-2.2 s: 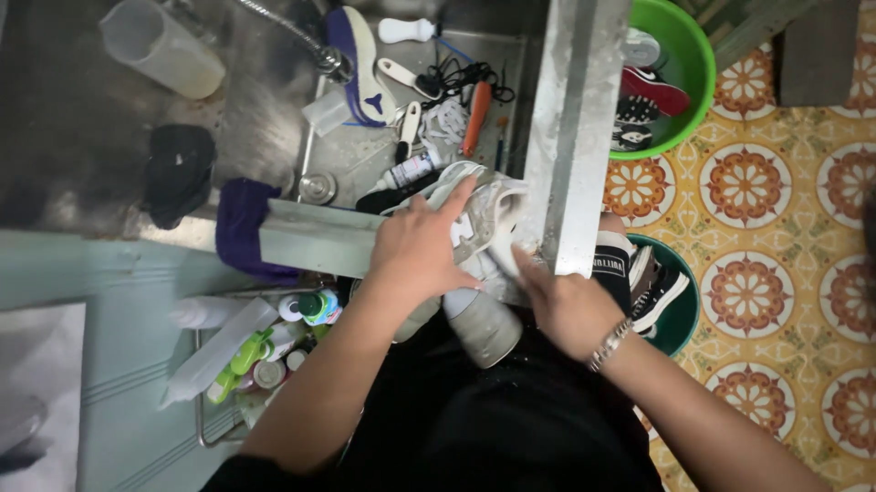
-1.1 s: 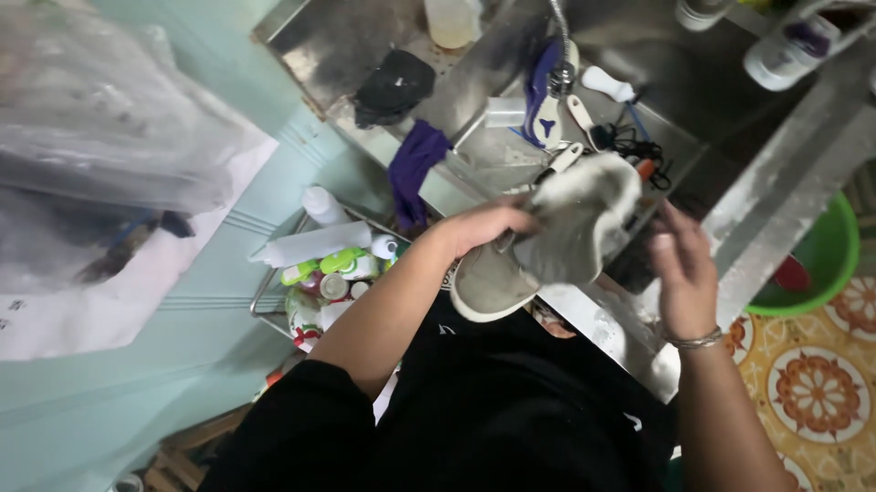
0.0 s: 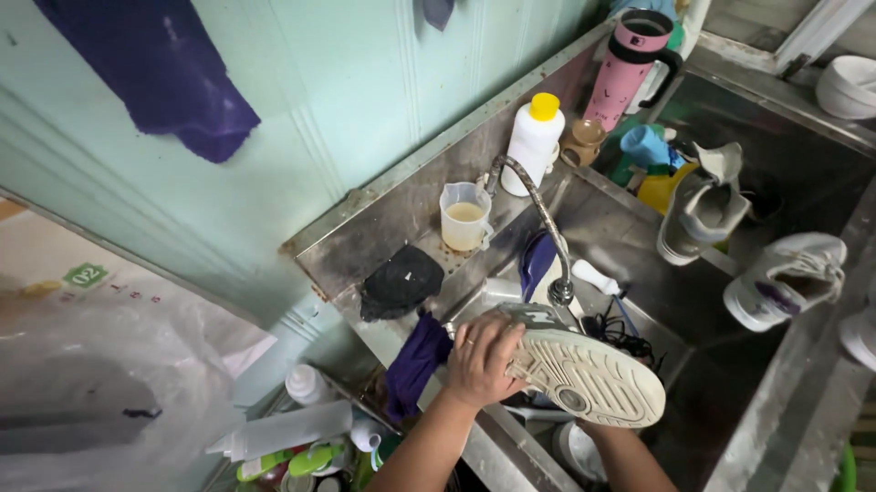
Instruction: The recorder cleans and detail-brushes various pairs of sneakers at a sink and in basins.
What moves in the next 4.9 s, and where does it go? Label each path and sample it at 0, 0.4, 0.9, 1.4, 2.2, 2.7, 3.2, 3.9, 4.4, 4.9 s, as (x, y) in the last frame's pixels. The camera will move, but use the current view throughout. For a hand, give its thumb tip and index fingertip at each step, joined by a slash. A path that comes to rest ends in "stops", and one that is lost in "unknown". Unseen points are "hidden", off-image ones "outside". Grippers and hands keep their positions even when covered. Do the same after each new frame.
grey sneaker with white N logo: (575, 366) (455, 324) (460, 321) (503, 331) (536, 351) (534, 350) (537, 350) (565, 372) (559, 337) (574, 395)
clear plastic measuring jug: (464, 216) (464, 216) (489, 244) (638, 401) (645, 422) (639, 428) (645, 437) (521, 215) (457, 218) (449, 225)
left hand: (545, 378)/(517, 323) (474, 344)/(442, 318) (449, 336)/(463, 310) (480, 330)/(535, 327) (501, 339)/(549, 345) (501, 341)/(549, 345) (502, 341)/(548, 343) (518, 339)/(561, 338) (528, 352)/(561, 350) (526, 354)/(563, 355)
right hand: (559, 358)/(554, 338) (498, 268)/(499, 253) (497, 269)/(518, 275) (654, 436)/(688, 433) (651, 474)/(727, 472) (652, 483)/(726, 479) outside/(737, 484) (533, 230)/(572, 256) (433, 237)/(479, 229) (495, 326)/(498, 302)

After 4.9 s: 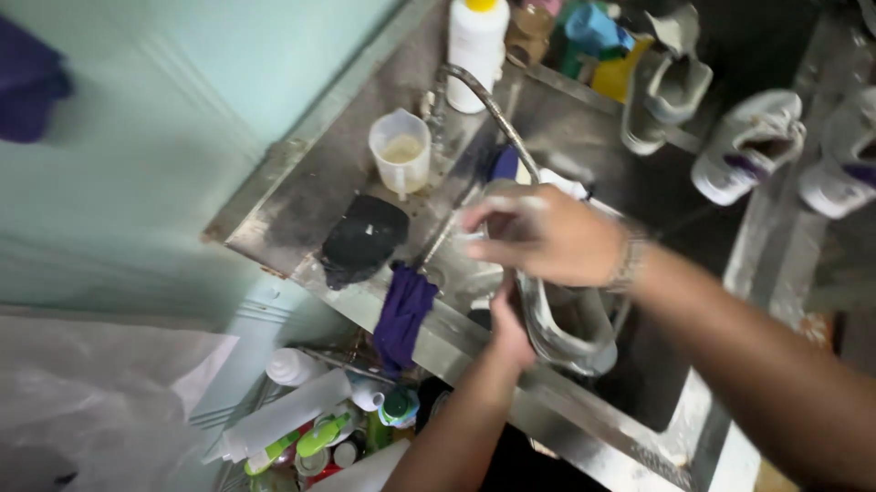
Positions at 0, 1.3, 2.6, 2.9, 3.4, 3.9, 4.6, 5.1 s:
grey sneaker with white N logo: (558, 301) (555, 281) (553, 278) (554, 275) (555, 266) (561, 270) (566, 285) (566, 283)
long blue paintbrush with orange bristles: hidden hidden (701, 270) (760, 262) (684, 376) (730, 304) (737, 193) (728, 191)
left hand: (506, 272)/(542, 264) (525, 273)/(563, 279) (516, 273)/(548, 271) (515, 264)/(554, 269) (515, 256)/(555, 265) (522, 261)/(567, 268) (530, 264)/(570, 273) (530, 262)/(570, 272)
right hand: (471, 256)/(470, 228) (636, 221)/(627, 226) (649, 285)/(652, 278) (775, 262)/(763, 265) (632, 360)/(637, 349) (731, 303)/(727, 300) (755, 188)/(748, 190) (742, 186)/(735, 188)

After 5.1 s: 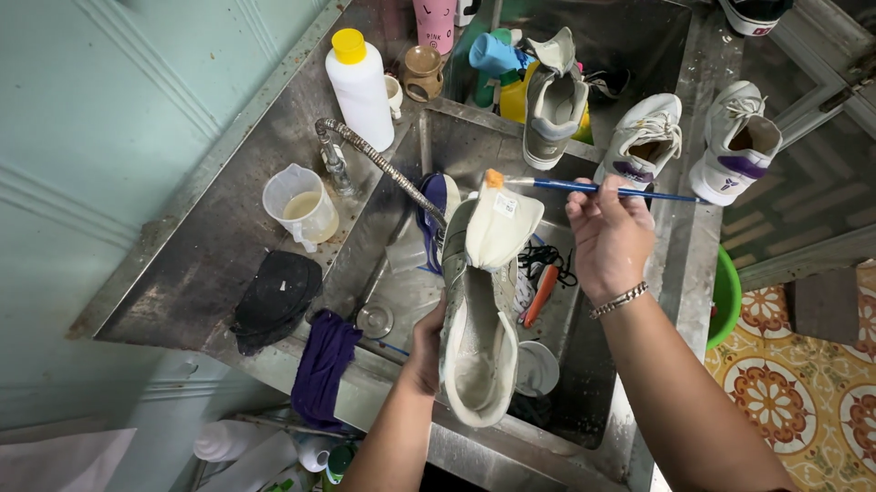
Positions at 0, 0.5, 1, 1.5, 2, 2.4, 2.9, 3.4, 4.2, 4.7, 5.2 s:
grey sneaker with white N logo: (482, 303) (479, 297) (481, 296) (471, 287) (471, 285) (468, 284) (470, 284) (471, 285) (478, 283) stops
long blue paintbrush with orange bristles: (602, 189) (655, 184) (639, 197) (620, 282) (568, 353) (590, 324) (584, 364) (606, 345) (568, 377) (605, 361) (625, 369)
right hand: (612, 182)/(608, 185) (650, 174)/(650, 177) (636, 187)/(638, 189) (619, 266)/(625, 267) (516, 357)/(516, 351) (564, 324)/(575, 319) (556, 362)/(565, 353) (583, 341)/(594, 329) (529, 361)/(534, 359) (590, 344)/(612, 380) (602, 364)/(621, 367)

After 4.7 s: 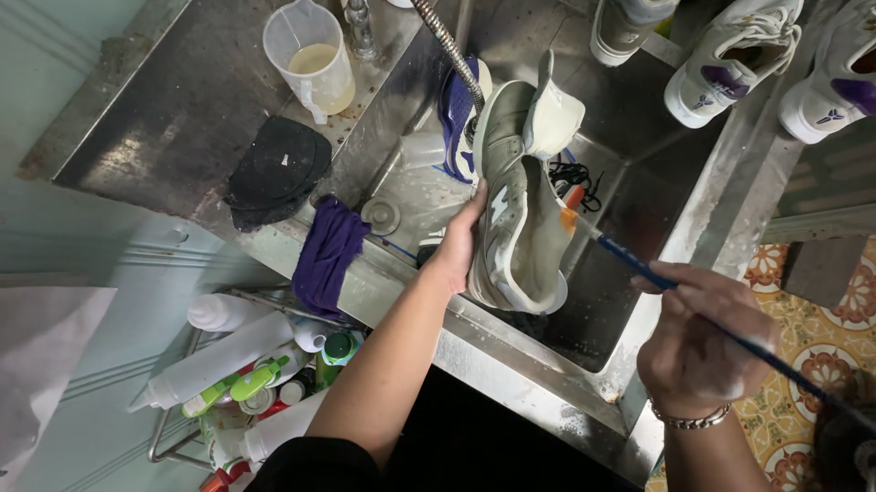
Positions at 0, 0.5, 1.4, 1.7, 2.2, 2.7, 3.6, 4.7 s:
long blue paintbrush with orange bristles: (705, 312) (709, 322) (710, 332) (688, 346) (671, 301) (710, 303) (718, 313) (709, 316)
right hand: (672, 287)/(734, 338) (670, 311)/(715, 321) (695, 318)/(715, 313) (652, 321)/(672, 314) (595, 297)/(621, 286) (700, 307)/(725, 293) (725, 302)/(730, 311) (727, 307)/(724, 322)

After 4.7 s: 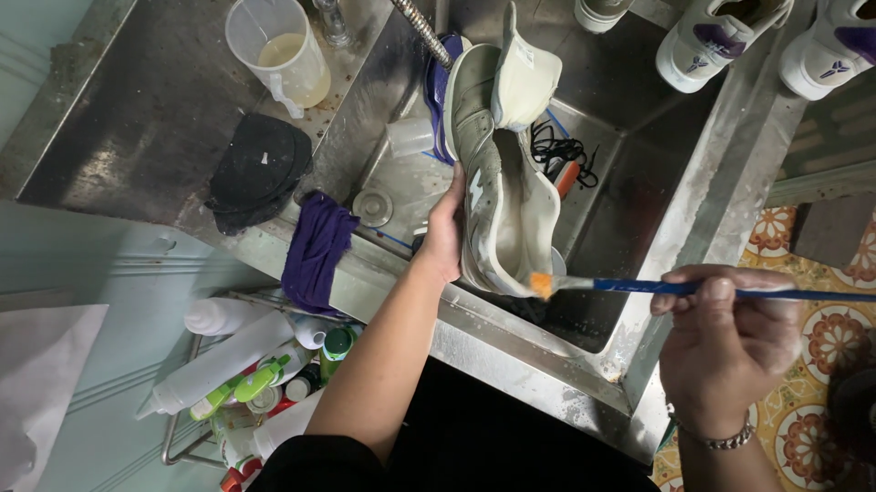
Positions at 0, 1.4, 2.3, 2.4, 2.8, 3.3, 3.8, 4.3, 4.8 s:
grey sneaker with white N logo: (504, 167) (515, 181) (512, 180) (510, 185) (510, 192) (510, 191) (513, 197) (523, 194) (519, 180)
long blue paintbrush with orange bristles: (705, 290) (669, 274) (652, 353) (664, 337) (638, 334) (671, 349) (641, 349) (667, 353) (655, 321)
left hand: (455, 168)/(504, 170) (466, 178)/(514, 177) (463, 181)/(525, 208) (461, 185)/(515, 196) (470, 192)/(511, 190) (466, 190)/(519, 201) (468, 195)/(507, 196) (473, 188)/(515, 192) (475, 177)/(511, 181)
right hand: (723, 279)/(720, 295) (652, 274)/(659, 272) (587, 339)/(599, 329) (597, 331)/(610, 319) (564, 330)/(574, 319) (593, 338)/(602, 326) (569, 322)/(574, 312) (599, 316)/(682, 345) (591, 288)/(607, 287)

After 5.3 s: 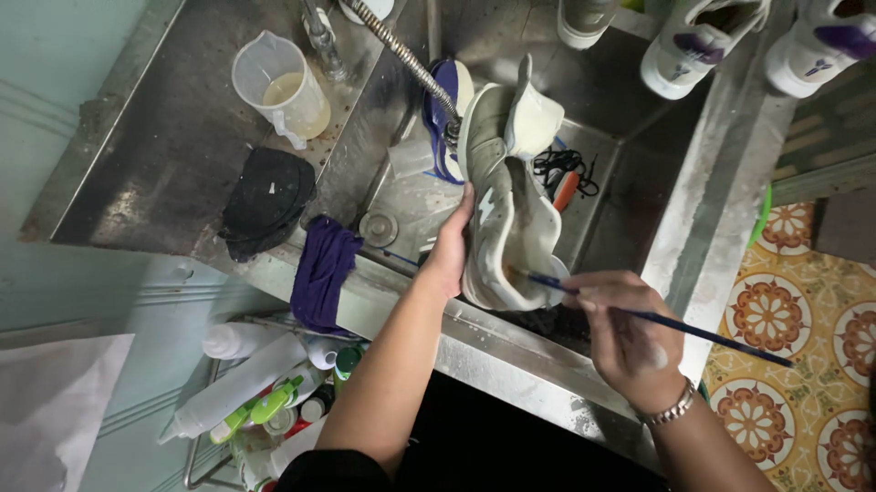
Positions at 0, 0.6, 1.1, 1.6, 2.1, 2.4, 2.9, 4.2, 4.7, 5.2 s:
grey sneaker with white N logo: (509, 195) (501, 195) (497, 201) (496, 195) (511, 191) (561, 216) (744, 235) (780, 215) stops
long blue paintbrush with orange bristles: (646, 316) (585, 315) (722, 280) (745, 245) hidden hidden hidden (535, 191) (535, 191) hidden
left hand: (466, 186)/(510, 192) (461, 184)/(508, 192) (460, 185)/(508, 193) (462, 180)/(507, 187) (483, 183)/(527, 181) (520, 202)/(559, 213) (574, 203)/(580, 202) (427, 91)/(393, 40) (382, 49)/(373, 35) (449, 123)/(472, 136)
right hand: (585, 300)/(599, 304) (554, 279)/(546, 273) (685, 272)/(696, 268) (740, 235)/(738, 233) (597, 249)/(574, 230) (603, 268)/(605, 238) (771, 286)/(773, 257) unknown

